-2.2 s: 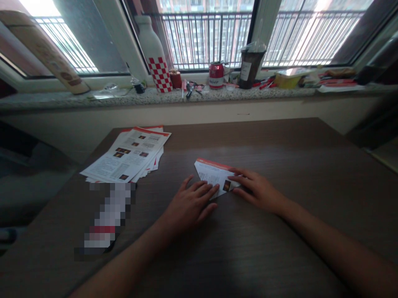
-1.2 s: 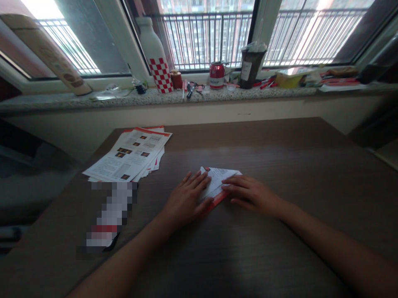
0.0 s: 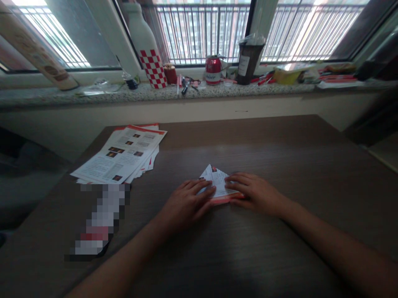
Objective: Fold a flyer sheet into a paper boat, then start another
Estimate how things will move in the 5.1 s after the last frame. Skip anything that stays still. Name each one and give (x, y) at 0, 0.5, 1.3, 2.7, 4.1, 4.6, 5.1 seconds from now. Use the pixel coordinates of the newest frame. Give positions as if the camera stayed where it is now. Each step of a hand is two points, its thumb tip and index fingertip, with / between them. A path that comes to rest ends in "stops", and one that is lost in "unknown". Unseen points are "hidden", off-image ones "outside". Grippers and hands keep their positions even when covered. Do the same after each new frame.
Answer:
folded paper flyer: (218, 187) (217, 187) (217, 187) (216, 188) (220, 194) (223, 193) (223, 193)
left hand: (211, 204)/(218, 191) (211, 204)/(218, 193) (203, 201)/(209, 199) (200, 192)/(215, 187) (211, 209)/(220, 195) (217, 214)/(223, 196) (218, 211)/(223, 194)
right hand: (232, 203)/(225, 190) (233, 197)/(225, 192) (235, 199)/(226, 192) (230, 184)/(223, 182) (230, 198)/(219, 184) (230, 197)/(218, 184) (230, 198)/(218, 188)

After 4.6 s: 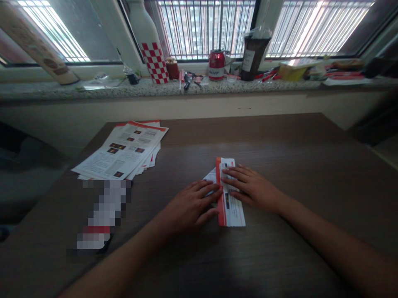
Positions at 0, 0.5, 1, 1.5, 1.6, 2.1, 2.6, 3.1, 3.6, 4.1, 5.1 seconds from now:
left hand: (219, 212)/(225, 193) (220, 208)/(225, 192) (221, 207)/(225, 190) (220, 206)/(224, 190) (220, 206)/(224, 189) stops
right hand: (232, 195)/(220, 182) (232, 196)/(220, 185) (228, 179)/(229, 179) (225, 172)/(228, 172) (225, 169)/(227, 170) (223, 157)/(224, 158) (223, 165)/(224, 165) (227, 178)/(227, 176) (230, 194)/(231, 193) (237, 221)/(237, 220) (237, 202)/(225, 190)

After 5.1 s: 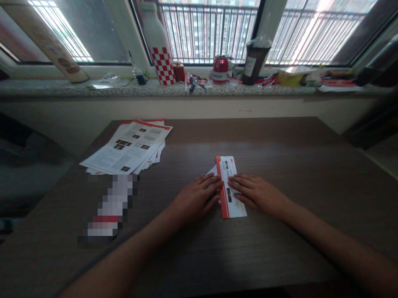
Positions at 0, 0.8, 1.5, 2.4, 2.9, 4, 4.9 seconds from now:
left hand: (220, 197)/(224, 185) (220, 207)/(223, 180) (215, 196)/(219, 185) (199, 195)/(214, 187) (214, 210)/(222, 183) (213, 198)/(219, 184) (204, 172)/(201, 164)
right hand: (237, 197)/(227, 185) (234, 199)/(225, 184) (237, 199)/(229, 183) (241, 190)/(231, 184) (235, 203)/(225, 180) (238, 199)/(227, 186) (244, 180)/(238, 180)

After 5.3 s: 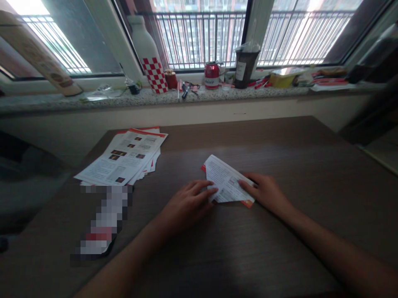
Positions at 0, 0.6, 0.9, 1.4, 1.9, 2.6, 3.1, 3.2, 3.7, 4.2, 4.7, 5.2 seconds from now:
folded paper flyer: (225, 182) (225, 185) (223, 189) (216, 192) (216, 187) (217, 183) (217, 182) (218, 182) (218, 182) (218, 181) (216, 182) (219, 189)
left hand: (210, 204)/(219, 191) (212, 212)/(222, 198) (210, 206)/(217, 191) (211, 206)/(213, 189) (210, 205)/(213, 184) (207, 198)/(213, 192) (207, 194)/(212, 187) (207, 192)/(213, 184) (208, 190)/(212, 184) (208, 193)/(214, 186) (211, 196)/(215, 188) (215, 214)/(220, 196)
right hand: (240, 182)/(235, 179) (238, 188)/(232, 177) (234, 200)/(226, 190) (235, 197)/(224, 183) (236, 201)/(227, 189) (234, 198)/(228, 192) (233, 189)/(230, 189) (232, 188)/(230, 185) (232, 186)/(226, 184) (231, 191)/(226, 184) (228, 207)/(218, 190) (232, 200)/(221, 187)

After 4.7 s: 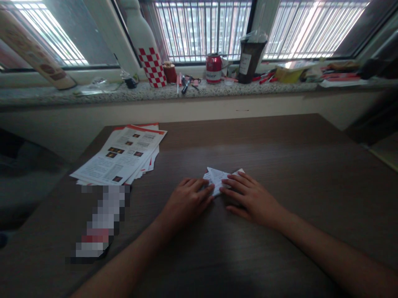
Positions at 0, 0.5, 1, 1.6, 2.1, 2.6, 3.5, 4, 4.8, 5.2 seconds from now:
folded paper flyer: (217, 182) (219, 190) (220, 191) (220, 191) (221, 194) stops
left hand: (211, 197)/(216, 188) (216, 217)/(221, 197) (221, 216)/(223, 197) (222, 215)/(223, 197) (223, 214)/(225, 189) (225, 213)/(224, 192) (225, 211)/(224, 187) (224, 211)/(225, 188) (225, 211)/(225, 184) (225, 211)/(224, 184)
right hand: (229, 208)/(219, 191) (233, 202)/(222, 188) (230, 201)/(220, 188) (227, 199)/(219, 188) (227, 191)/(218, 182) (227, 189)/(218, 177) stops

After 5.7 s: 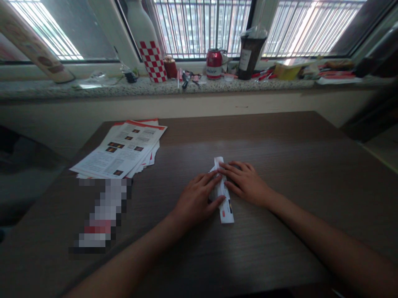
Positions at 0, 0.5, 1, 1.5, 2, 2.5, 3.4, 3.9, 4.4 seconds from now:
right hand: (226, 183)/(217, 170) (226, 182)/(217, 169) (228, 175)/(226, 172) (226, 172)/(228, 172) (223, 155)/(224, 156) (224, 157)/(225, 157) (220, 165)/(221, 164) (223, 176)/(223, 174) (225, 190)/(226, 188)

